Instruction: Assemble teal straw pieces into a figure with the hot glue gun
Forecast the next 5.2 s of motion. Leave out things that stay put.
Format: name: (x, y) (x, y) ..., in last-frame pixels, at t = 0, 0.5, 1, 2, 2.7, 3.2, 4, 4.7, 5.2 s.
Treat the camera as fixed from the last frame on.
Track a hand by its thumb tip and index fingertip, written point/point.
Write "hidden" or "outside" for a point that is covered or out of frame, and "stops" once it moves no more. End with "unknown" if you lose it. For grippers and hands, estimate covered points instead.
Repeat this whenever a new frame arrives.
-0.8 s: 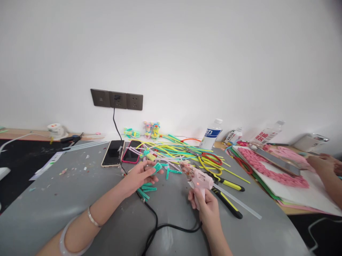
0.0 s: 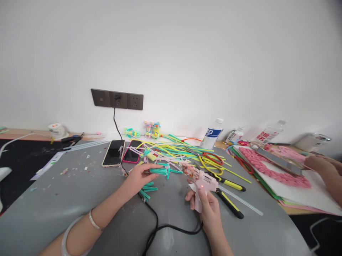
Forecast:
left hand: (159, 176)/(162, 168) (157, 168)/(160, 166) (157, 173)/(158, 167) (158, 168)/(159, 166) (159, 174)/(160, 166) (159, 171)/(161, 167) stops
right hand: (199, 188)/(189, 198) (198, 188)/(189, 198) (197, 189)/(189, 200) (198, 189)/(189, 199) (198, 188)/(187, 195) stops

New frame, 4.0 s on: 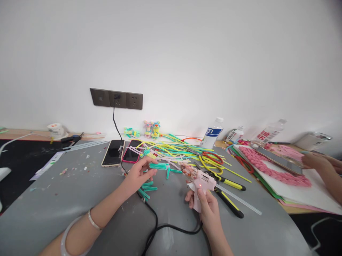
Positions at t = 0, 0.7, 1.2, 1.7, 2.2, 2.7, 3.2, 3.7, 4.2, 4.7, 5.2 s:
pink hot glue gun: (202, 182) (202, 182) (202, 182) (202, 182) (202, 182) (202, 182) (200, 186) (187, 189) stops
glued bundle of teal straw pieces: (157, 166) (159, 168) (159, 172) (158, 168) (157, 167) (157, 166) (159, 174) stops
left hand: (158, 169)/(156, 165) (157, 170)/(158, 165) (158, 168)/(156, 168) (158, 171)/(156, 166) (158, 169)/(155, 165) (157, 167)/(155, 165) (160, 177)/(160, 173) (160, 180)/(164, 176) (159, 181)/(164, 176) (159, 181)/(164, 176) (158, 178)/(162, 174)
right hand: (198, 188)/(186, 191) (198, 188)/(187, 193) (197, 188)/(187, 192) (198, 188)/(188, 197) (197, 188)/(188, 197) (197, 188)/(188, 198) (198, 193)/(193, 211) (186, 195)/(185, 217) stops

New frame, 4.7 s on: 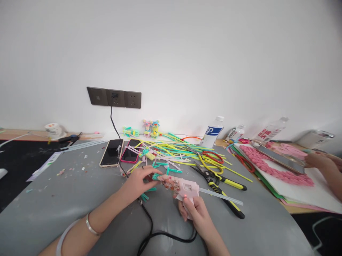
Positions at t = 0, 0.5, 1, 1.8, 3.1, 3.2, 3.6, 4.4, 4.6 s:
pink hot glue gun: (185, 189) (187, 189) (188, 188) (191, 186) (194, 187) (193, 190) (191, 188) (194, 177) (194, 177)
glued bundle of teal straw pieces: (156, 176) (156, 175) (155, 173) (156, 171) (152, 166) (151, 165) (141, 154) (135, 150) (136, 151)
left hand: (158, 181)/(162, 176) (157, 179)/(161, 174) (156, 176)/(159, 172) (155, 174)/(157, 169) (153, 169)/(154, 164) (152, 168)/(153, 163) (143, 157)/(143, 152) (138, 152)/(137, 147) (139, 153)/(138, 148)
right hand: (183, 195)/(184, 217) (183, 195)/(186, 218) (184, 193)/(177, 206) (186, 191)/(181, 206) (190, 194)/(184, 204) (195, 197)/(193, 184) (192, 200)/(203, 181) (155, 177)/(152, 179) (147, 178)/(144, 176)

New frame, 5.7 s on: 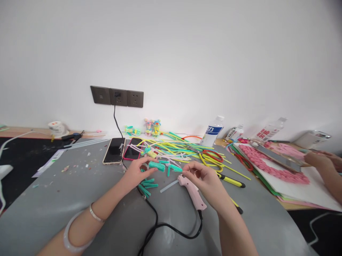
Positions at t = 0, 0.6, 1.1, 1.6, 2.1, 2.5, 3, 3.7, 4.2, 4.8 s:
short teal straw piece: (176, 169) (163, 165) (160, 167) (160, 167) (161, 169) (160, 167) hidden hidden hidden hidden
right hand: (182, 170)/(183, 173) (167, 166)/(166, 168) (167, 168)/(165, 170) (168, 168)/(166, 171) (168, 169)/(166, 172) (166, 169)/(165, 168) (165, 173)/(164, 164) (165, 174)/(163, 170) (164, 174)/(163, 170) (163, 174)/(162, 167)

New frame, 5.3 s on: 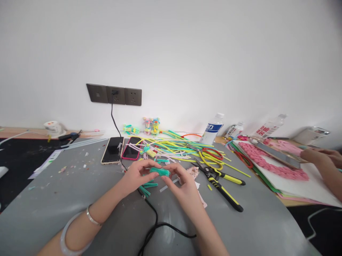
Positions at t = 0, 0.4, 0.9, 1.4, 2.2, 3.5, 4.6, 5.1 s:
pink hot glue gun: (194, 176) (194, 176) (194, 176) (194, 176) (194, 176) (191, 184) (212, 180) (188, 179)
right hand: (163, 175)/(162, 171) (165, 174)/(162, 169) (165, 175)/(162, 171) (165, 175)/(162, 172) (167, 177)/(165, 164) (189, 179)/(191, 172) (209, 184)/(203, 192) (185, 185)/(183, 201)

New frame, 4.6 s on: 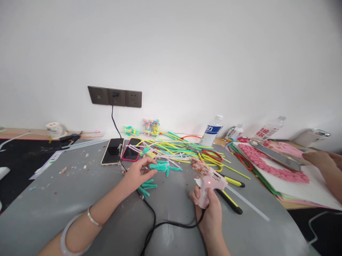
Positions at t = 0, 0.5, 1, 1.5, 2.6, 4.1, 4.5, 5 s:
pink hot glue gun: (210, 182) (187, 180) (182, 182) (182, 183) (184, 183) (188, 183) (189, 182) (192, 184)
right hand: (208, 185)/(201, 194) (183, 186)/(182, 203) (177, 189)/(180, 207) (176, 190)/(175, 203) (176, 190)/(179, 208) (181, 188)/(181, 205) (181, 187)/(183, 206) (185, 190)/(184, 205)

